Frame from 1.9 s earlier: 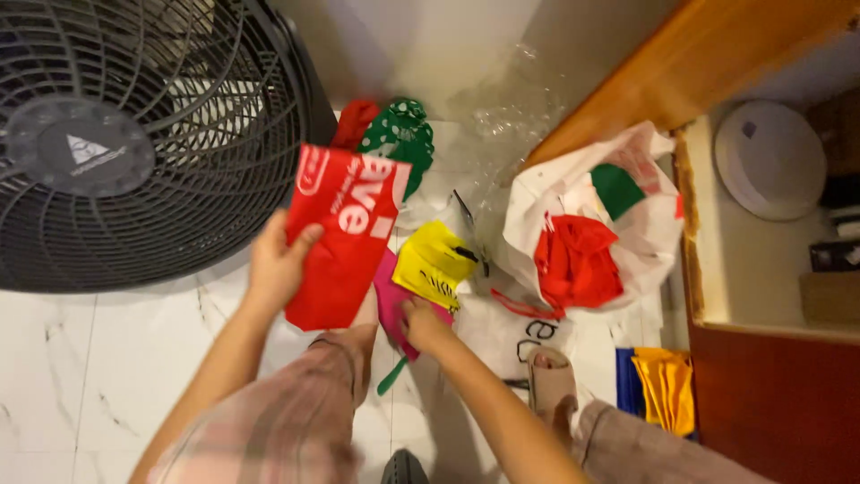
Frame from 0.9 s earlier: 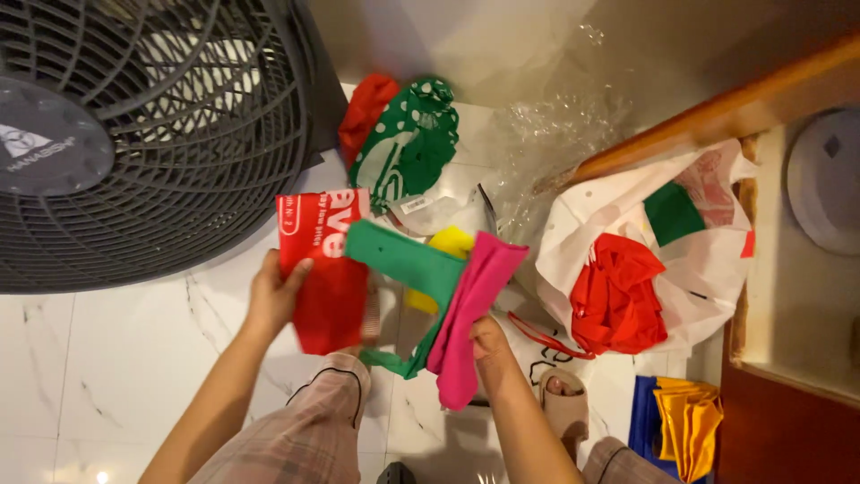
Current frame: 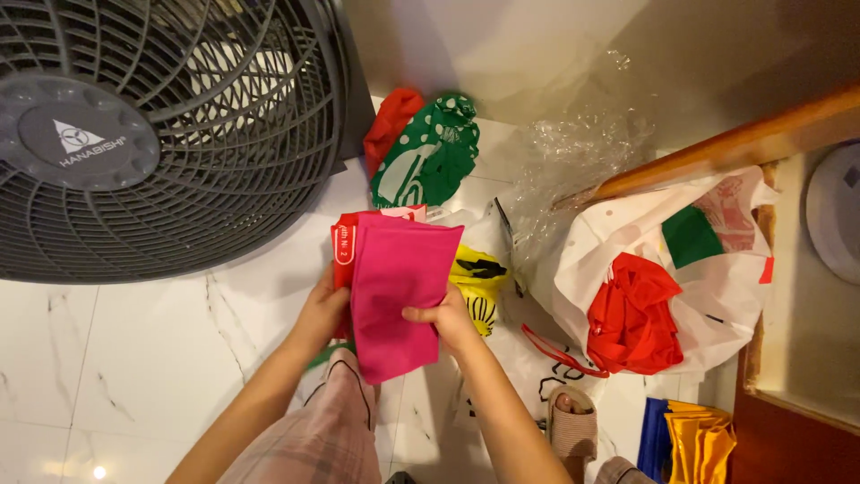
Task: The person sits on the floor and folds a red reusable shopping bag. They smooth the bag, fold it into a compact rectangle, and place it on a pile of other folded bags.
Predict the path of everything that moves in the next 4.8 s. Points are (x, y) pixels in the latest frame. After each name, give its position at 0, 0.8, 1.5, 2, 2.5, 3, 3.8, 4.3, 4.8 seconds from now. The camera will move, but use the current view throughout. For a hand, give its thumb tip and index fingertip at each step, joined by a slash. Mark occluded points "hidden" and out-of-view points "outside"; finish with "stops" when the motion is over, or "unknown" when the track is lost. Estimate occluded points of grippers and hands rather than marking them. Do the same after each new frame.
small folded red bag with white lettering: (345, 249) (390, 365) hidden hidden hidden hidden hidden hidden hidden
folded pink and green bags: (399, 296) (466, 355) (383, 318) hidden hidden hidden hidden hidden hidden
folded yellow bag: (477, 286) (477, 286) (461, 305) (436, 343) stops
red shopping bag with white logo and handles: (633, 315) (633, 315) (633, 315) (610, 321) (585, 287) (608, 469) (619, 320) (584, 356) (620, 451)
left hand: (352, 288)/(358, 255) (387, 327)/(362, 258) (324, 296)/(334, 268) (349, 286)/(368, 261) (474, 315)/(488, 245) outside/(724, 438) (625, 292)/(673, 265) (573, 282)/(558, 272) outside/(740, 432)
right hand: (404, 316)/(407, 279) (409, 304)/(446, 268) (408, 333)/(405, 312) (548, 294)/(579, 266) (653, 287)/(645, 286) (719, 413)/(698, 387) outside outside (736, 474)/(702, 431)

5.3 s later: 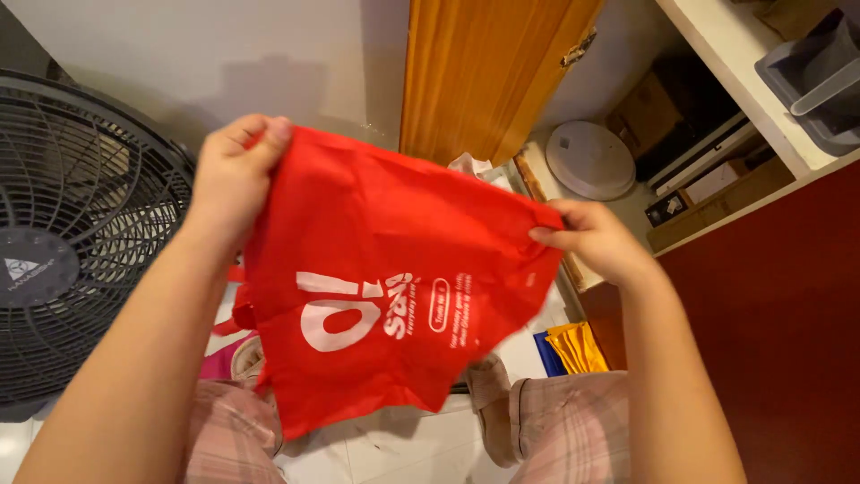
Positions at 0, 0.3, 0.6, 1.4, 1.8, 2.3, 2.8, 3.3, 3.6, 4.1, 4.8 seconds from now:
red shopping bag with white logo and handles: (383, 276) (397, 259) (386, 234) (443, 285) (389, 250) (424, 275) (430, 321) (425, 303) (409, 323) (441, 289) (397, 263)
left hand: (285, 122)/(298, 141) (260, 106)/(272, 132) (266, 109)/(263, 127) (429, 206)/(418, 197) (313, 138)/(297, 136) (429, 208)/(416, 197) (421, 260)/(425, 228) (358, 251)/(390, 238) (391, 257)/(423, 243) (419, 264)/(412, 249) (337, 182)/(370, 135)
right hand: (538, 234)/(529, 224) (564, 193)/(549, 190) (523, 218)/(521, 207) (477, 248)/(481, 209) (516, 240)/(518, 218) (506, 231)/(517, 212) (516, 259)/(502, 238) (526, 285)/(520, 241) (452, 300)/(452, 262) (479, 225)/(478, 223) (474, 256)/(478, 196)

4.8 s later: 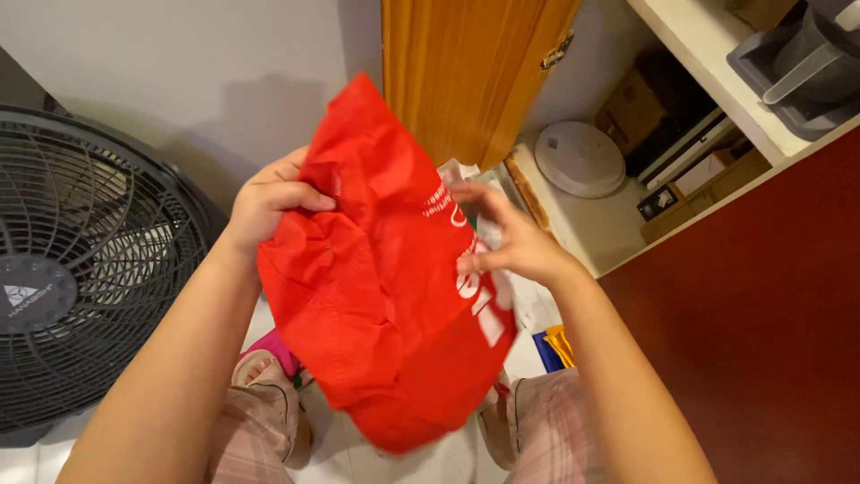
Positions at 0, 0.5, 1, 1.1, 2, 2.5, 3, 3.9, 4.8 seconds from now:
red shopping bag with white logo and handles: (386, 276) (420, 270) (457, 305) (507, 366) (549, 420) (543, 420) (567, 442) (560, 435) (542, 416)
left hand: (319, 201)/(349, 154) (328, 179)/(336, 158) (363, 414)/(384, 377) outside (425, 437)/(488, 420) (454, 424)/(501, 413) outside/(542, 470) outside (472, 465)/(459, 446)
right hand: (459, 264)/(461, 205) (473, 254)/(475, 243) (608, 263)/(581, 238) (640, 291)/(603, 268) (535, 455)/(516, 420) outside outside/(620, 474) outside outside

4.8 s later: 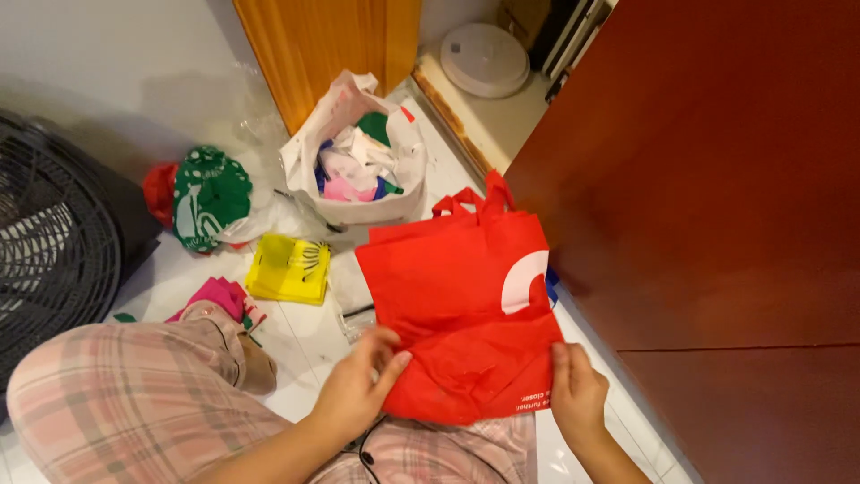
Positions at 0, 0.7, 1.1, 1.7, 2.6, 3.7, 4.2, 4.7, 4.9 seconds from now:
red shopping bag with white logo and handles: (464, 309) (464, 301) (463, 299) (476, 328) (519, 287) (480, 302) (492, 279) stops
left hand: (402, 362)/(391, 350) (384, 355)/(374, 349) (423, 410)/(454, 374) (380, 392)/(390, 357) (326, 250)/(339, 262) (381, 232)/(376, 239) (387, 288)/(382, 288) (406, 301)/(391, 280) (402, 279)/(389, 273)
right hand: (559, 350)/(555, 361) (555, 324)/(555, 351) (547, 328)/(550, 351) (561, 402)/(543, 368) (607, 289)/(596, 308) (595, 286)/(582, 298) (604, 288)/(586, 304) (609, 285)/(592, 302) (605, 298)/(585, 316)

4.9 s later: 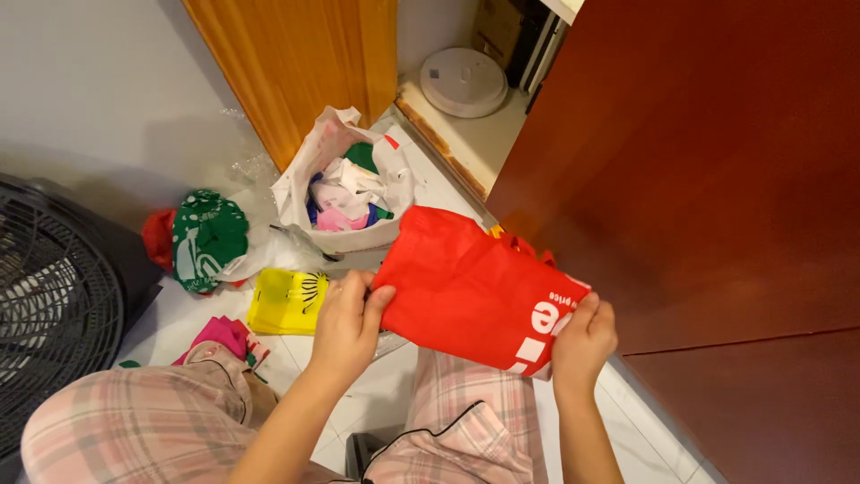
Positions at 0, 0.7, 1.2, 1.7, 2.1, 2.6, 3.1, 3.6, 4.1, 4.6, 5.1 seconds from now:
red shopping bag with white logo and handles: (477, 290) (478, 297) (466, 285) (452, 266) (438, 266) (454, 258) (454, 241) (468, 239) (443, 262) (439, 267) (472, 265)
left hand: (389, 292)/(377, 287) (469, 305)/(452, 238) (429, 337)/(430, 278) (450, 345)/(479, 279) (472, 357)/(494, 340) (464, 347)/(496, 323) (495, 303)/(493, 290) (507, 370)/(529, 354) (470, 323)/(482, 310) (423, 302)/(407, 275) (446, 298)/(454, 272)
right hand: (592, 295)/(576, 315) (524, 316)/(529, 294) (533, 366)/(510, 335) (492, 356)/(489, 320) (492, 341)/(478, 299) (527, 280)/(522, 264) (515, 314)/(529, 269) (512, 286)/(521, 269) (494, 330)/(493, 297) (506, 339)/(467, 292) (508, 344)/(466, 305)

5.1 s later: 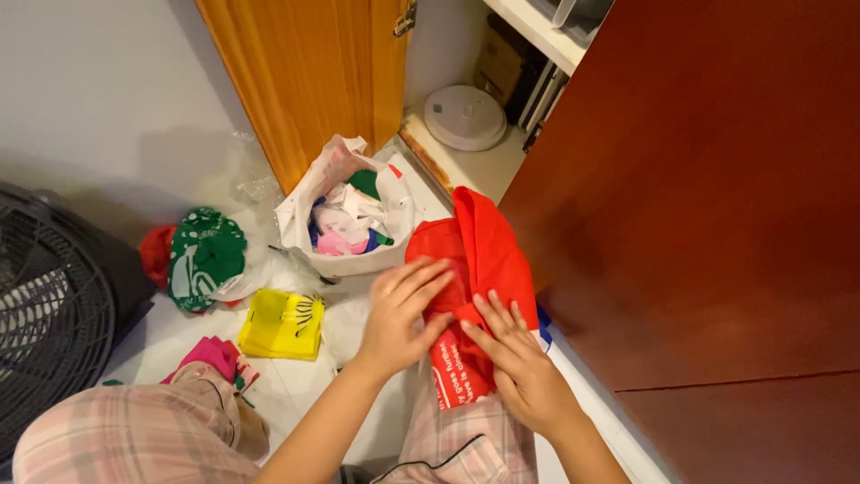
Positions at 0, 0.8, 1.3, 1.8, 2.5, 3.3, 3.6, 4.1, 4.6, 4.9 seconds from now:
red shopping bag with white logo and handles: (470, 285) (483, 290) (479, 308) (401, 252) (323, 290) (289, 269) (242, 259) (272, 257) (269, 244) (304, 236)
left hand: (444, 317)/(452, 291) (453, 275)/(429, 258) (465, 273)/(454, 258) (367, 285)/(377, 257) (296, 259)/(282, 246) (256, 233)/(262, 221) (187, 227)/(202, 216) (241, 237)/(228, 220) (239, 234)/(233, 215) (275, 250)/(279, 232)
right hand: (503, 364)/(464, 323) (459, 380)/(450, 332) (510, 296)/(523, 266) (430, 227)/(433, 207) (338, 298)/(342, 256) (326, 317)/(337, 270) (358, 323)/(346, 254) (360, 275)/(371, 251) (368, 269)/(367, 238) (413, 255)/(401, 235)

